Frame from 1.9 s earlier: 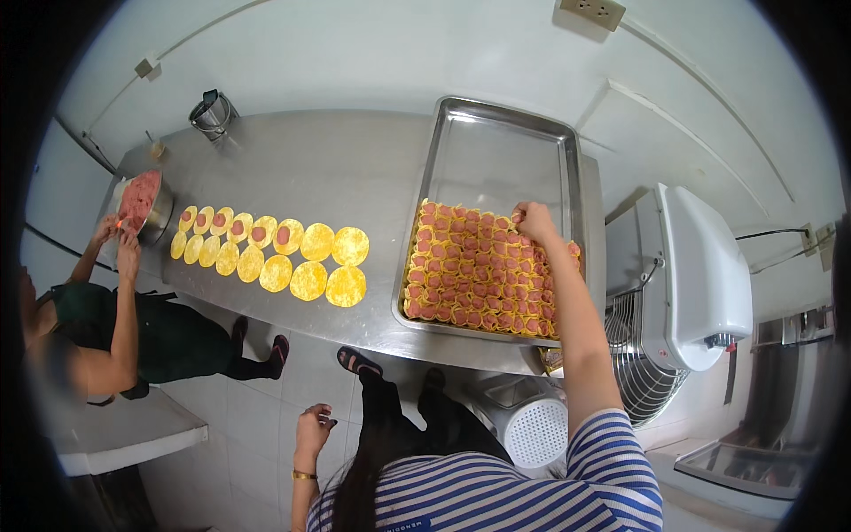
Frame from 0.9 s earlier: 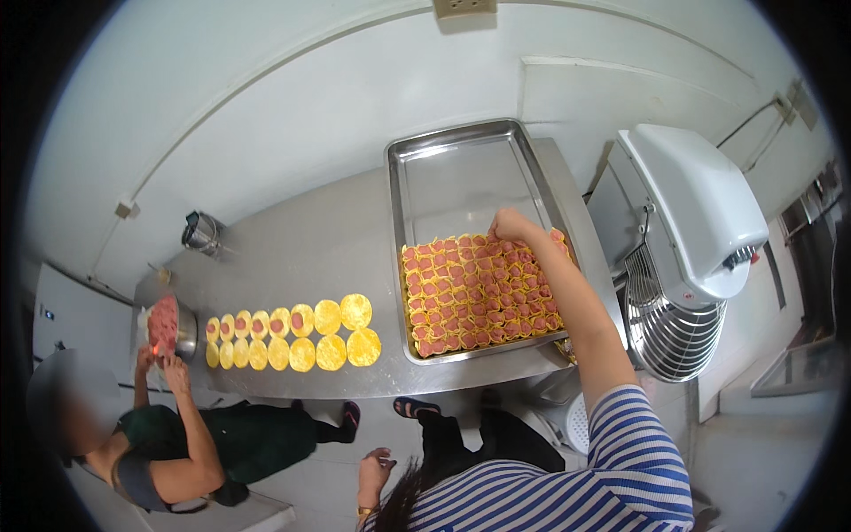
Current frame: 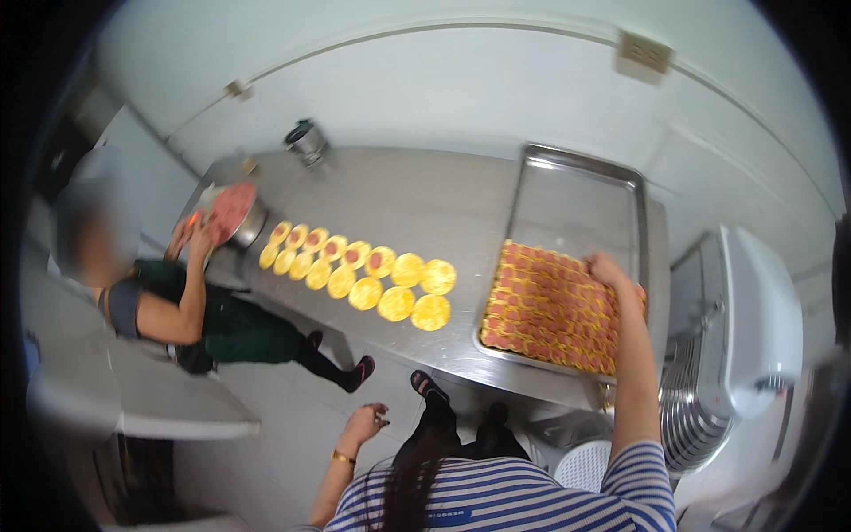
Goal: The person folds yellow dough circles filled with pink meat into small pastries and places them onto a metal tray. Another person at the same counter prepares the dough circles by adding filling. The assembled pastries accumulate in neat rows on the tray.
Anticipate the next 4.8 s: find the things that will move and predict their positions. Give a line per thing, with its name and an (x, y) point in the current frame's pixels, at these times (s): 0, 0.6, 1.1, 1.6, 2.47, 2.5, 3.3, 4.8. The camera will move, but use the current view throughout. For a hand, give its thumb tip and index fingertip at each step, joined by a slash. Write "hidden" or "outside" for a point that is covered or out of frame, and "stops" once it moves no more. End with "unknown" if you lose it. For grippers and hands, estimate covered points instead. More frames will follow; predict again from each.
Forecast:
yellow dough pastry with pink meat filling: (281, 233) (281, 233) (289, 239) (311, 232) (484, 374) (485, 375) (478, 371) (502, 375)
left hand: (387, 424)/(385, 411) (278, 253)/(277, 253) (281, 239)/(281, 241) (300, 229)/(310, 221) (471, 373)/(480, 363) (472, 375)/(481, 364) (468, 380)/(468, 368) (496, 381)/(492, 368)
right hand: (587, 269)/(585, 269) (586, 269)/(576, 258) (538, 280)/(528, 264) (446, 270)/(442, 259) (500, 380)/(500, 371) (499, 382)/(499, 372) (496, 380)/(496, 372) (515, 381)/(512, 366)

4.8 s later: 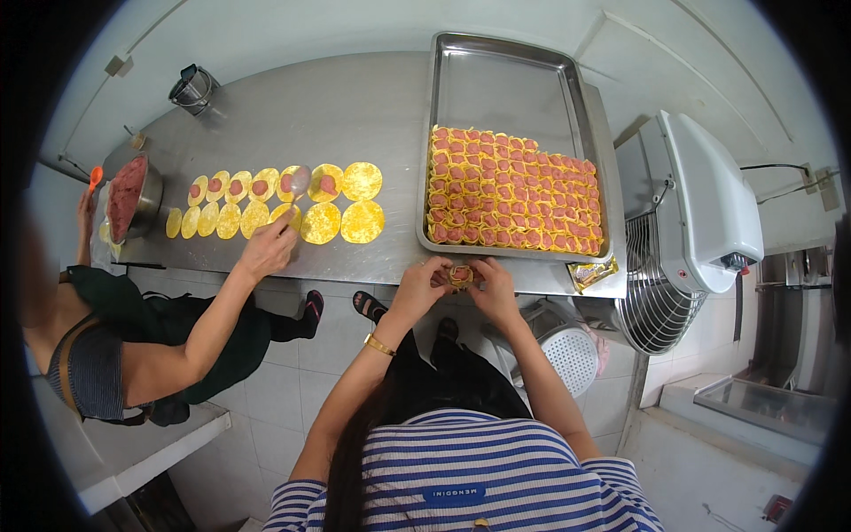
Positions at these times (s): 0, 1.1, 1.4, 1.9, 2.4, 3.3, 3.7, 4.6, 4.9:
yellow dough pastry with pink meat filling: (460, 275) (462, 274) (460, 275) (459, 277) (468, 273) (538, 145) (538, 147) (550, 150) (547, 149)
left hand: (454, 284)/(446, 270) (453, 281)/(450, 266) (452, 283)/(451, 268) (446, 284)/(448, 267) (426, 290)/(423, 278) (338, 399)/(332, 390) (340, 389)/(334, 381) (203, 233)/(203, 233) (192, 216)/(189, 224)
right hand: (475, 280)/(467, 264) (476, 280)/(471, 262) (472, 283)/(465, 265) (470, 284)/(464, 262) (473, 281)/(468, 264) (543, 149)/(534, 142) (539, 151)/(531, 148) (559, 153)/(549, 150) (578, 159)/(573, 153)

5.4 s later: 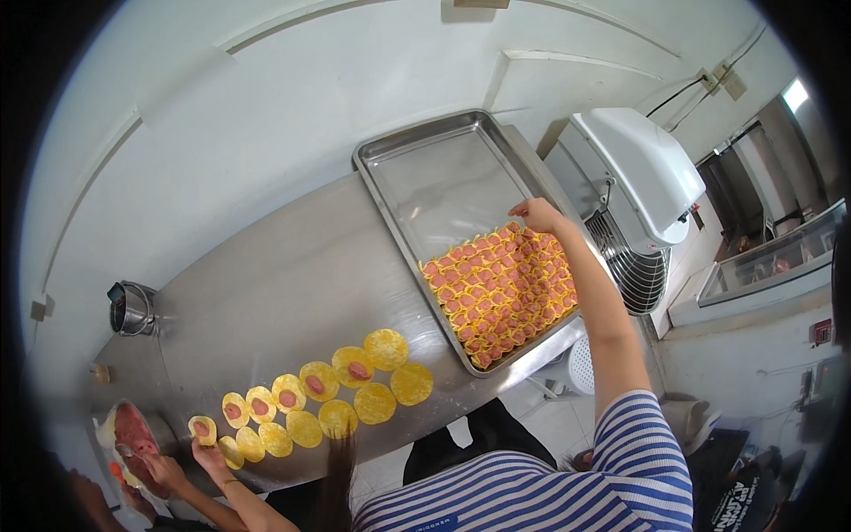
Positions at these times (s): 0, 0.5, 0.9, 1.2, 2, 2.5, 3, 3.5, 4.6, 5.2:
yellow dough pastry with pink meat filling: (202, 430) (264, 481) (366, 504) (403, 497) (426, 469) (453, 451) (507, 390) (509, 376) (516, 376) (522, 371)
left hand: (193, 437)/(195, 429) (251, 494)/(248, 481) (339, 518)/(334, 506) (371, 509)/(365, 498) (392, 477)/(386, 464) (413, 459)/(409, 444) (483, 395)/(477, 378) (493, 388)/(488, 371) (503, 385)/(500, 382) (514, 378)/(504, 364)
right hand: (526, 218)/(510, 213) (506, 227)/(495, 229) (505, 225)/(499, 228) (500, 223)/(488, 222) (498, 222)/(492, 220) (503, 219)/(495, 222) (513, 375)/(501, 375) (511, 362)/(501, 356) (521, 371)/(510, 361) (525, 362)/(511, 356)

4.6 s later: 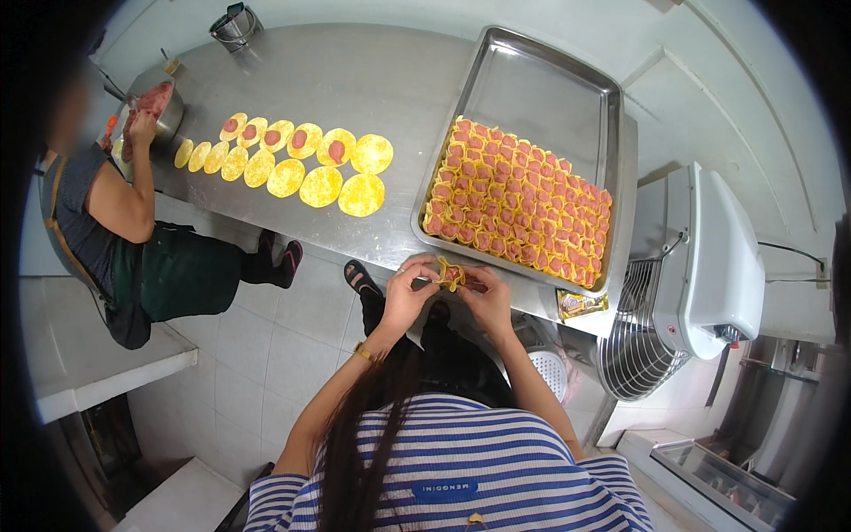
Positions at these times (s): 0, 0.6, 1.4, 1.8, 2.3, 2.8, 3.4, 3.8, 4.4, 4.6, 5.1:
yellow dough pastry with pink meat filling: (449, 275) (459, 281) (458, 280) (463, 280) (466, 280) (464, 279) stops
left hand: (434, 286)/(434, 278) (449, 291)/(452, 268) (452, 289)/(450, 275) (450, 290)/(449, 275) (453, 284)/(456, 270) (452, 286)/(459, 267) (451, 285)/(458, 265) (450, 283)/(460, 264) (439, 280)/(444, 262) (430, 273)/(434, 262) (445, 266)/(462, 266)
right hand: (461, 288)/(460, 270) (472, 288)/(467, 269) (473, 289)/(467, 268) (475, 291)/(471, 267) (474, 294)/(475, 271) (472, 290)/(472, 268) (473, 290)/(472, 271) (469, 290)/(472, 268) (476, 295)/(478, 267) (462, 294)/(456, 268) (464, 291)/(452, 261)

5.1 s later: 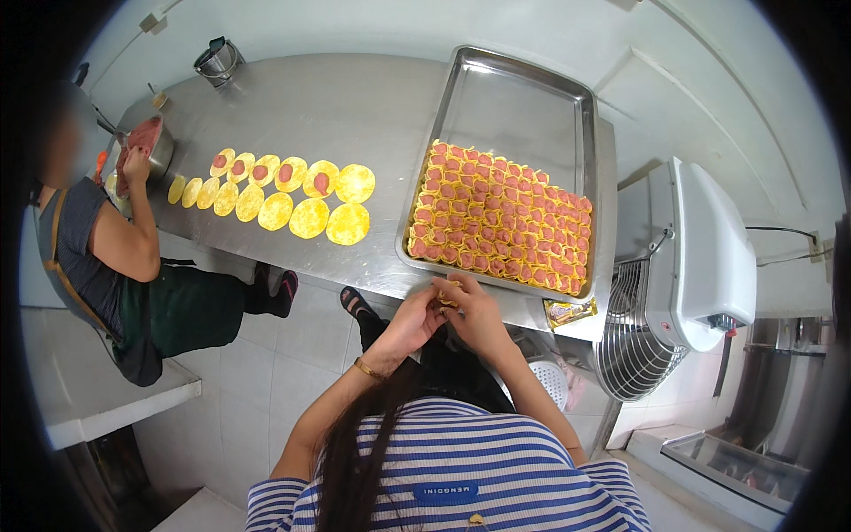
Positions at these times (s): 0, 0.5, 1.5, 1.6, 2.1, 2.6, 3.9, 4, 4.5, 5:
yellow dough pastry with pink meat filling: (445, 295) (446, 298) (556, 172) (553, 174) (556, 177) (553, 182) stops
yellow dough pastry with pink meat filling: (222, 162) (222, 162) (222, 162) (222, 162) (222, 162) (222, 162) (220, 178) (217, 175) (220, 179) (313, 248)
left hand: (433, 286)/(449, 285) (437, 284)/(452, 282) (321, 314)/(338, 315) (315, 320)/(332, 321) (336, 321)/(353, 321) (332, 328)/(347, 328) (206, 185)/(207, 186) (201, 176)/(205, 177) (202, 186)/(212, 179) (287, 251)/(298, 241)
right hand: (452, 309)/(438, 281) (448, 302)/(446, 282) (553, 179)/(549, 170) (552, 183)/(546, 173) (559, 186)/(546, 176) (544, 183)/(542, 183) (578, 193)/(570, 182) (569, 193)/(559, 181) (552, 195)/(544, 188) (550, 183)/(534, 173)

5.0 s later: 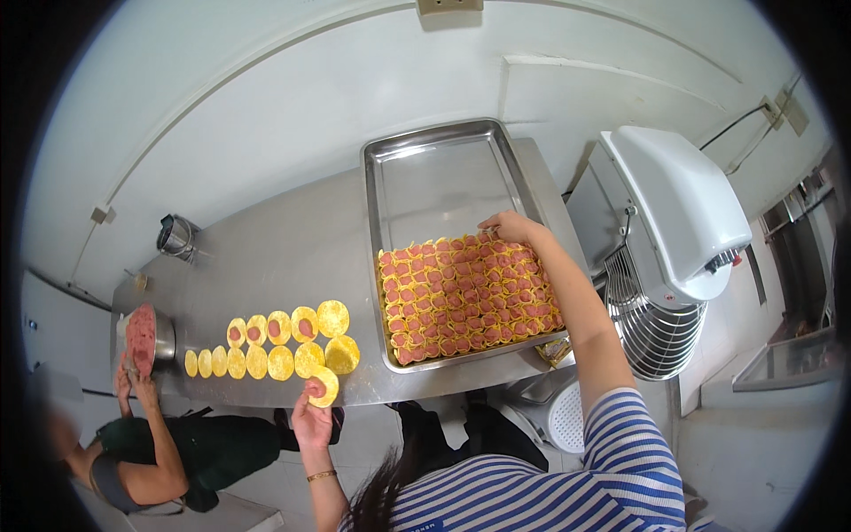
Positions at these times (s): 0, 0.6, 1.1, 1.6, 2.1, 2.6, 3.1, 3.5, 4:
yellow dough pastry with pink meat filling: (320, 387) (355, 400) (387, 393) (402, 394) (439, 387) (438, 389) (437, 387) (446, 388) (451, 390)
left hand: (302, 395)/(308, 382) (334, 404)/(342, 390) (364, 393)/(377, 382) (388, 387)/(398, 373) (428, 392)/(432, 376) (439, 388)/(438, 380) (440, 395)/(432, 387) (449, 393)/(445, 385) (457, 392)/(448, 377)
right hand: (498, 231)/(481, 229) (500, 230)/(484, 230) (506, 228)/(491, 227) (473, 318)/(468, 320) (464, 374)/(459, 368) (460, 382)/(456, 374) (463, 382)/(460, 371) (469, 386)/(459, 368) (475, 383)/(464, 373)

